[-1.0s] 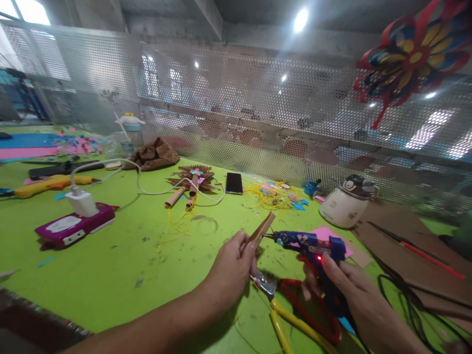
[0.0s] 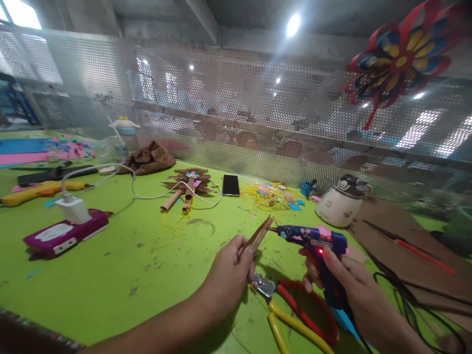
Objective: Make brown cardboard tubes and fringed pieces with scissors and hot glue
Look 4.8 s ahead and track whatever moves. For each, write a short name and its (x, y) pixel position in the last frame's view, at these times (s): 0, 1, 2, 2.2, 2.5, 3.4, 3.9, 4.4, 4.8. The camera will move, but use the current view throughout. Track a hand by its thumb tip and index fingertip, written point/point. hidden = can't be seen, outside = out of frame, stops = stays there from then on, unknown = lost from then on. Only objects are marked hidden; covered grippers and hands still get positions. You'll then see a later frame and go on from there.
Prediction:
blue hot glue gun: (317, 243) (322, 238) (303, 250) (304, 248) (303, 247) (306, 244) (316, 240) (323, 236) (317, 240)
right hand: (319, 252)/(309, 268) (325, 244)/(321, 269) (311, 252)/(304, 287) (312, 251)/(306, 281) (312, 249)/(299, 268) (313, 250)/(297, 262) (324, 243)/(307, 255) (333, 239)/(313, 242) (325, 243)/(307, 256)

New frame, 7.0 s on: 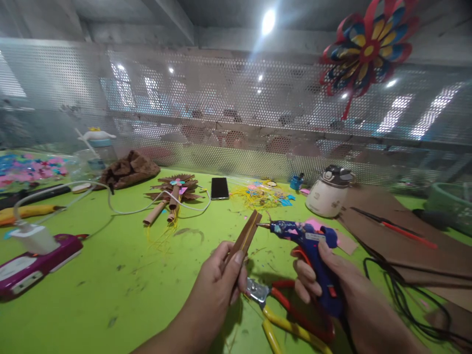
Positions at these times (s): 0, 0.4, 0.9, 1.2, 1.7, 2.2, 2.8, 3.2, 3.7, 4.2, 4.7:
blue hot glue gun: (309, 241) (316, 235) (309, 235) (316, 235) (314, 229) (286, 252) (321, 274) stops
folded brown cardboard strip: (245, 239) (248, 240) (246, 239) (248, 240) (247, 241) (245, 245) (251, 254) (256, 254) (252, 270) (250, 278) (254, 276)
left hand: (249, 251)/(247, 263) (252, 252)/(247, 267) (253, 252)/(249, 266) (251, 251)/(248, 266) (250, 251)/(248, 266) (250, 252)/(247, 266) (250, 267)/(255, 268) (255, 270)/(260, 272) (258, 261)/(260, 287) (260, 264)/(258, 284) (263, 268)/(257, 288)
right hand: (316, 244)/(311, 278) (325, 240)/(319, 262) (318, 238)/(311, 260) (325, 238)/(315, 258) (317, 233)/(307, 246) (300, 262)/(289, 245) (250, 234)/(253, 241) (258, 241)/(260, 253) (256, 244)/(261, 264) (257, 244)/(260, 264) (260, 244)/(264, 264)

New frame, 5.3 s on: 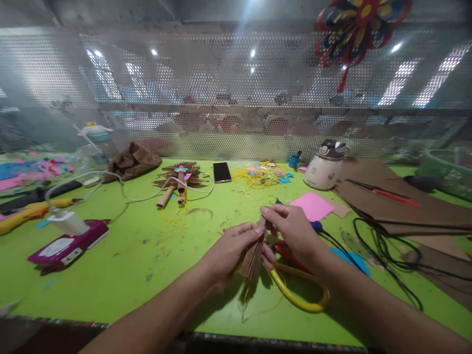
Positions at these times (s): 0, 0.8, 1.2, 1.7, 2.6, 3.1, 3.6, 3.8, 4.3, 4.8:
folded brown cardboard strip: (254, 256) (233, 214) (223, 205) (225, 204) (228, 206) (236, 220) (247, 225) stops
red and yellow handled scissors: (284, 267) (272, 263) (264, 259) (261, 254) (268, 259) (278, 267) stops
left hand: (266, 228)/(268, 238) (234, 204)/(238, 206) (221, 195)/(225, 196) (219, 195)/(224, 196) (224, 198)/(230, 202) (233, 209)/(240, 219) (244, 212)/(250, 216) (245, 212)/(250, 215) (247, 213)/(253, 220) (246, 212)/(249, 217)
right hand: (261, 209)/(265, 228) (248, 222)/(252, 241) (236, 253)/(250, 273) (241, 249)/(248, 258) (246, 244)/(247, 261) (259, 230)/(260, 243) (267, 230)/(251, 225) (261, 237)/(243, 228) (264, 246)/(249, 248) (263, 245)/(248, 248)

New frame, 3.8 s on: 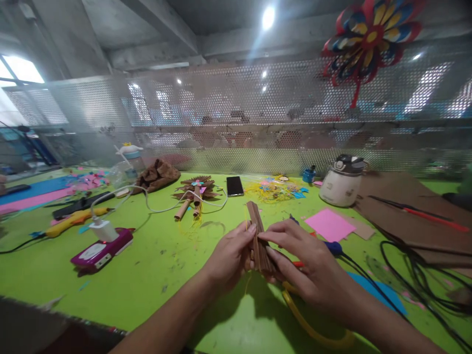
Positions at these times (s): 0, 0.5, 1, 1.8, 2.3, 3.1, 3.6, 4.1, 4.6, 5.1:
blue hot glue gun: (302, 234) (302, 234) (302, 234) (299, 238) (299, 238) (318, 241) (316, 236) stops
left hand: (258, 227)/(263, 231) (259, 228)/(266, 236) (259, 227)/(262, 232) (256, 227)/(257, 237) (254, 227)/(257, 237) (259, 231)/(265, 240) stops
right hand: (274, 254)/(256, 243) (278, 264)/(262, 265) (276, 262)/(261, 265) (306, 234)/(300, 231) (321, 248)/(308, 241) (319, 255)/(321, 268) (318, 249)/(326, 269) stops

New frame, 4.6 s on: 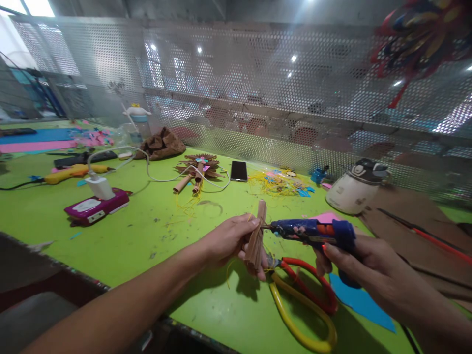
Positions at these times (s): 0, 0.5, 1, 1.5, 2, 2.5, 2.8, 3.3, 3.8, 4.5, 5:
blue hot glue gun: (323, 235) (321, 237) (322, 234) (321, 238) (323, 236) (322, 248) (323, 242) (323, 244) (320, 241) (324, 243) (324, 252)
left hand: (260, 222)/(261, 233) (260, 221)/(261, 232) (261, 223)/(262, 232) (262, 223)/(262, 233) (262, 224)/(263, 236) (263, 227)/(264, 237) (261, 226)/(264, 239) (264, 228)/(267, 243) (263, 227)/(265, 240) (265, 229)/(267, 244) (265, 231)/(267, 244)
right hand: (321, 248)/(326, 274) (321, 249)/(325, 274) (323, 246)/(326, 273) (321, 254)/(331, 279) (324, 251)/(333, 277) (324, 267)/(332, 289) (324, 258)/(337, 285) (326, 262)/(335, 285) (322, 255)/(326, 276) (325, 258)/(343, 289) (326, 270)/(327, 284)

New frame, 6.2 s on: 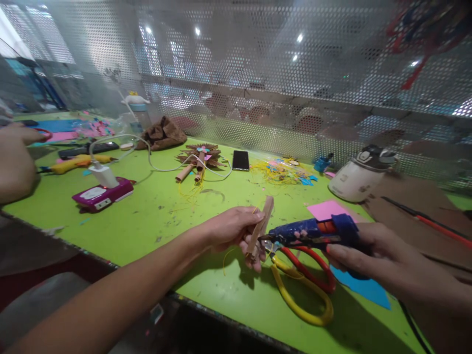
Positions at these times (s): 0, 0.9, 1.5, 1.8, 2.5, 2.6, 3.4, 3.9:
blue hot glue gun: (323, 234) (320, 229) (324, 239) (324, 241) (328, 228) (327, 222) stops
right hand: (325, 252)/(324, 260) (321, 246)/(337, 267) (326, 258)/(333, 279) (328, 261)/(338, 280) (330, 246)/(346, 274) (329, 236)/(341, 257) (328, 241)/(336, 258) (326, 238)/(344, 257)

